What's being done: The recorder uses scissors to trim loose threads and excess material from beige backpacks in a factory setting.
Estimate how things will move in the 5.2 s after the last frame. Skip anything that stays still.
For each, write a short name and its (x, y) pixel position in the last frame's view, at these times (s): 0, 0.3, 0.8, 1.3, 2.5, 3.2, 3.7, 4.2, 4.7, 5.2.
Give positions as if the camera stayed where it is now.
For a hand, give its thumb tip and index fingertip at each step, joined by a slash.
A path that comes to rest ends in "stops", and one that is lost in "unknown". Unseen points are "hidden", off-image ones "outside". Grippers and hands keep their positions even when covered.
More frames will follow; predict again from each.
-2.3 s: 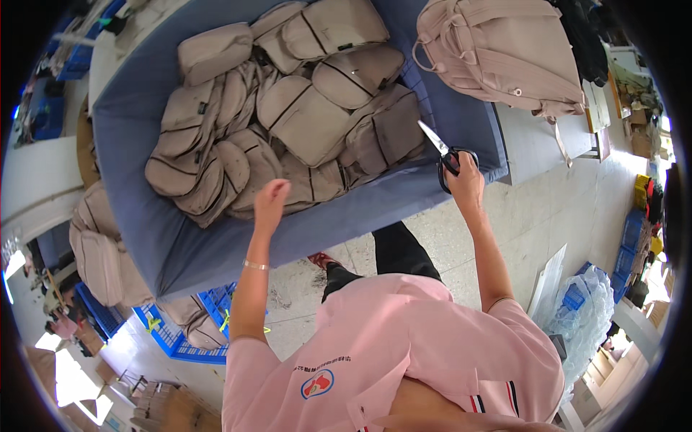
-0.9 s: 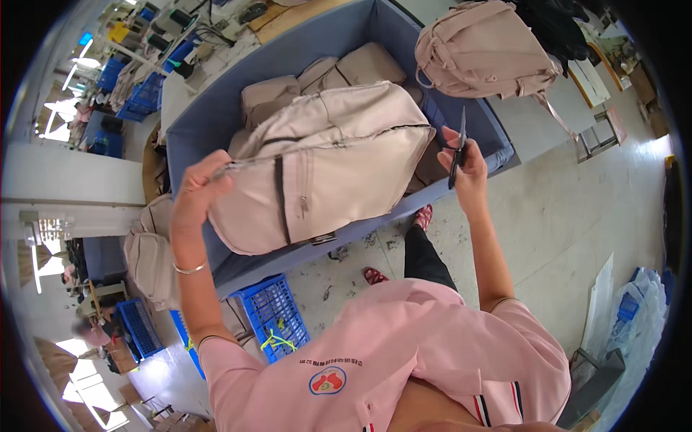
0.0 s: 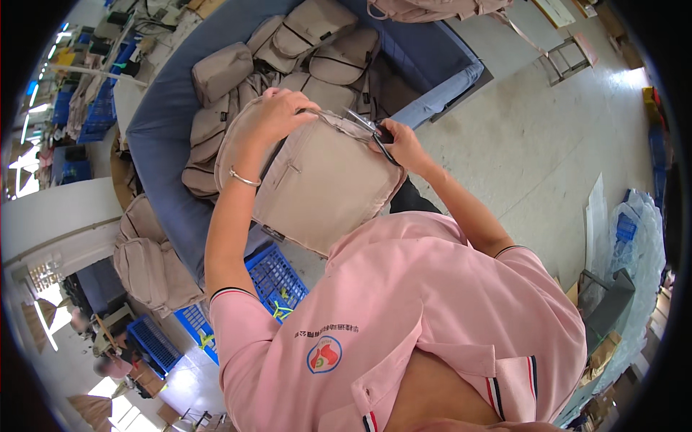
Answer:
black-handled scissors: (375, 132) (336, 118) (365, 113) (379, 111) (373, 150) (376, 151) (354, 132) (324, 112) (352, 116) (377, 99)
beige backpack with black zipper: (314, 178) (304, 172) (305, 169) (307, 171) (311, 176) (312, 175) (311, 170) (310, 168) (309, 170) (239, 171)
left hand: (310, 118)/(312, 110) (314, 116)/(312, 113) (340, 131)/(337, 128) (334, 125)/(331, 123) (333, 124)/(337, 122) (287, 93)/(289, 86) (248, 117)/(245, 116) (247, 117)/(246, 119) (242, 153)/(254, 152) (170, 164)/(179, 166)
right hand: (368, 145)/(377, 134) (340, 133)/(353, 120) (350, 131)/(355, 123) (368, 130)/(378, 130) (372, 167)/(395, 160) (372, 163)/(394, 158) (345, 147)/(373, 137) (315, 128)/(346, 120) (345, 135)/(368, 132) (356, 116)/(361, 119)

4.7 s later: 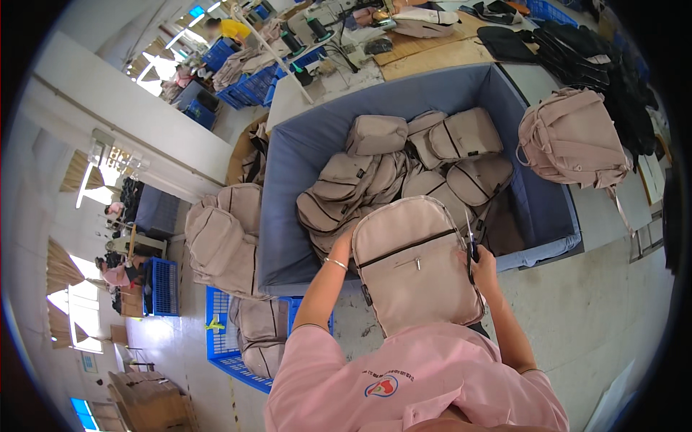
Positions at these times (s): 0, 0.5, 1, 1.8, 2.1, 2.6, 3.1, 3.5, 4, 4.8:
black-handled scissors: (471, 242) (500, 244) (503, 293) (483, 286) (484, 255) (488, 248) (481, 280) (477, 278) (475, 271) (473, 271)
beige backpack with black zipper: (416, 265) (385, 241) (424, 275) (424, 265) (428, 266) (432, 271) (430, 272) (430, 272) (429, 272) (424, 269)
left hand: (373, 219)/(381, 224) (345, 203)/(348, 208) (431, 329)/(432, 325) (427, 337)/(431, 332) (430, 321)/(432, 316) (462, 242)/(459, 238) (463, 243)/(458, 241) (462, 243)/(457, 241) (460, 237)/(466, 236) (463, 230)/(468, 227)
right hand: (459, 254)/(475, 260) (480, 249)/(482, 253) (495, 284)/(494, 286) (472, 295)/(492, 294) (467, 269)/(483, 273) (475, 255)/(479, 256) (472, 292)/(489, 296) (467, 291)/(485, 294) (465, 281)/(485, 285) (463, 283)/(481, 288)

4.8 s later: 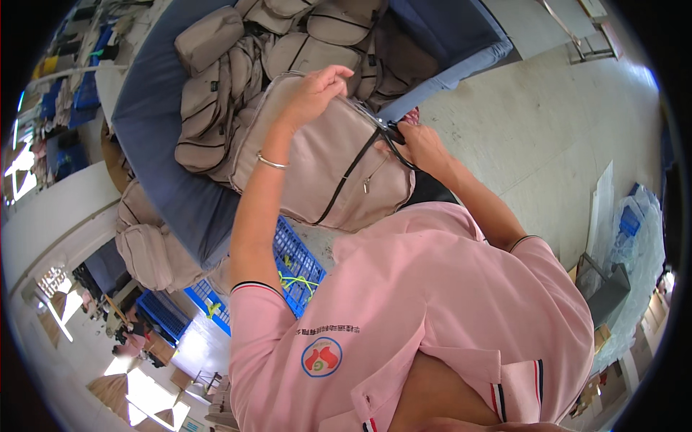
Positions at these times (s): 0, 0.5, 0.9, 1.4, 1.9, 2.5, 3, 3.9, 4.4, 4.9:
black-handled scissors: (385, 127) (389, 115) (387, 144) (373, 121) (358, 107) (314, 62) (425, 136) (412, 94) (394, 99) (396, 103)
beige backpack with black zipper: (322, 157) (317, 154) (310, 158) (313, 156) (310, 156) (299, 172) (294, 174) (337, 144) stops
left hand: (344, 88)/(350, 80) (313, 221)/(310, 220) (281, 203)/(281, 199) (280, 207)/(278, 202) (283, 209)/(280, 205) (267, 221)/(268, 218) (250, 125)/(249, 123) (315, 78)/(312, 79) stops
right hand: (378, 148)/(406, 141) (383, 135)/(402, 125) (378, 158)/(396, 150) (361, 134)/(390, 130) (346, 124)/(381, 123) (319, 87)/(333, 75) (416, 151)/(425, 147) (404, 112)/(424, 92) (392, 124)/(422, 102) (393, 125)/(421, 113)

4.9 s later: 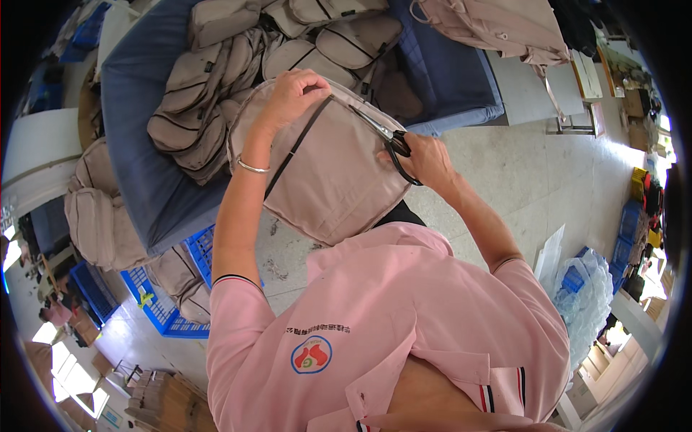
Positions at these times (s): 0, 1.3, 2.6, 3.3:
black-handled scissors: (389, 137) (390, 136) (393, 92) (376, 78)
beige backpack with black zipper: (322, 162) (321, 162) (335, 169) (297, 178)
left hand: (326, 92)/(324, 91) (308, 212)/(302, 206) (298, 232)/(300, 219) (286, 233)/(276, 221)
right hand: (382, 156)/(408, 152) (377, 153)/(409, 148) (384, 120)/(389, 114) (357, 123)/(364, 105)

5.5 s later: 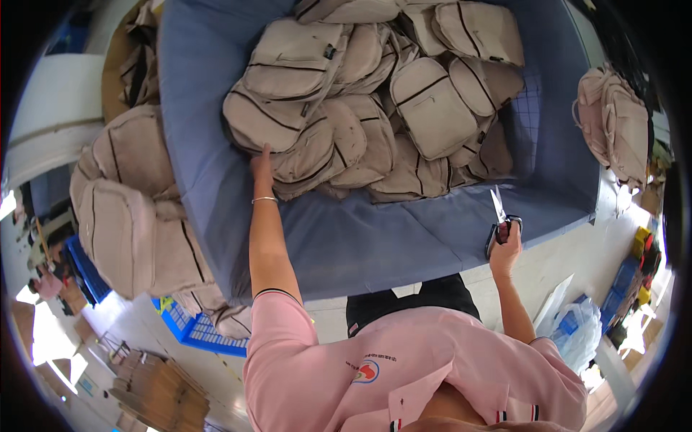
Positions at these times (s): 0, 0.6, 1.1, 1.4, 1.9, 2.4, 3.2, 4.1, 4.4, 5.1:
black-handled scissors: (502, 221) (500, 212) (533, 254) (514, 282) (525, 250) (515, 264) (466, 287) (443, 357) (490, 260) (476, 284)
beige backpack with black zipper: (270, 113) (285, 106) (393, 255) (412, 265) (404, 259) (399, 258) (384, 265) (395, 287) (386, 255) (383, 252)
left hand: (271, 142)/(270, 156) (278, 135)/(280, 149) (370, 356)/(366, 345) (391, 340)/(391, 341) (385, 340)/(386, 338) (352, 329)/(349, 339) (338, 336)/(325, 338) (450, 299)/(460, 302) (458, 231)/(457, 228) (461, 228)/(458, 226)
right hand: (498, 229)/(504, 224) (493, 225)/(504, 219) (519, 258)/(513, 251) (505, 284)/(500, 276) (508, 256)/(510, 246) (500, 274)/(503, 264) (470, 291)/(480, 291) (458, 343)/(466, 343) (477, 273)/(484, 269) (466, 303)/(481, 288)

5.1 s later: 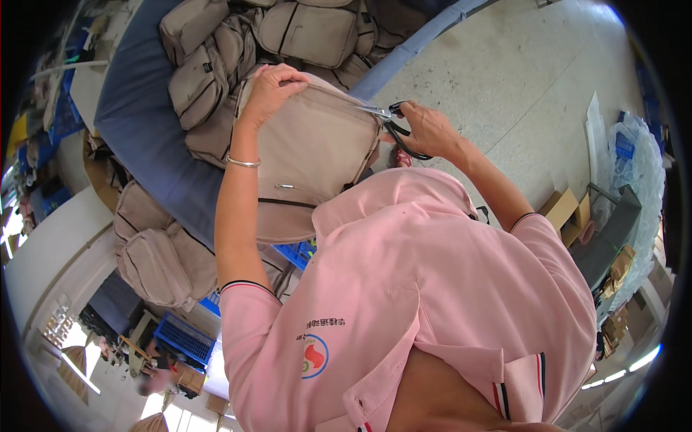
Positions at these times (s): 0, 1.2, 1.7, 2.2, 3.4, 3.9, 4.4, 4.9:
black-handled scissors: (386, 116) (367, 104) (366, 103) (360, 101) (340, 96) (342, 97) (343, 78) (332, 92)
left hand: (304, 85)/(305, 86) (303, 88)/(305, 84) (307, 88)/(308, 85) (279, 80)/(277, 74) (284, 85)/(285, 77) (293, 86)/(292, 73) (295, 86)/(292, 68) (294, 86)/(277, 55)
right hand: (385, 137)/(406, 118) (369, 125)/(394, 111) (366, 123)/(391, 110) (363, 119)/(387, 108) (340, 118)/(370, 102) (341, 118)/(369, 103) (338, 97)/(368, 94) (328, 115)/(360, 100)

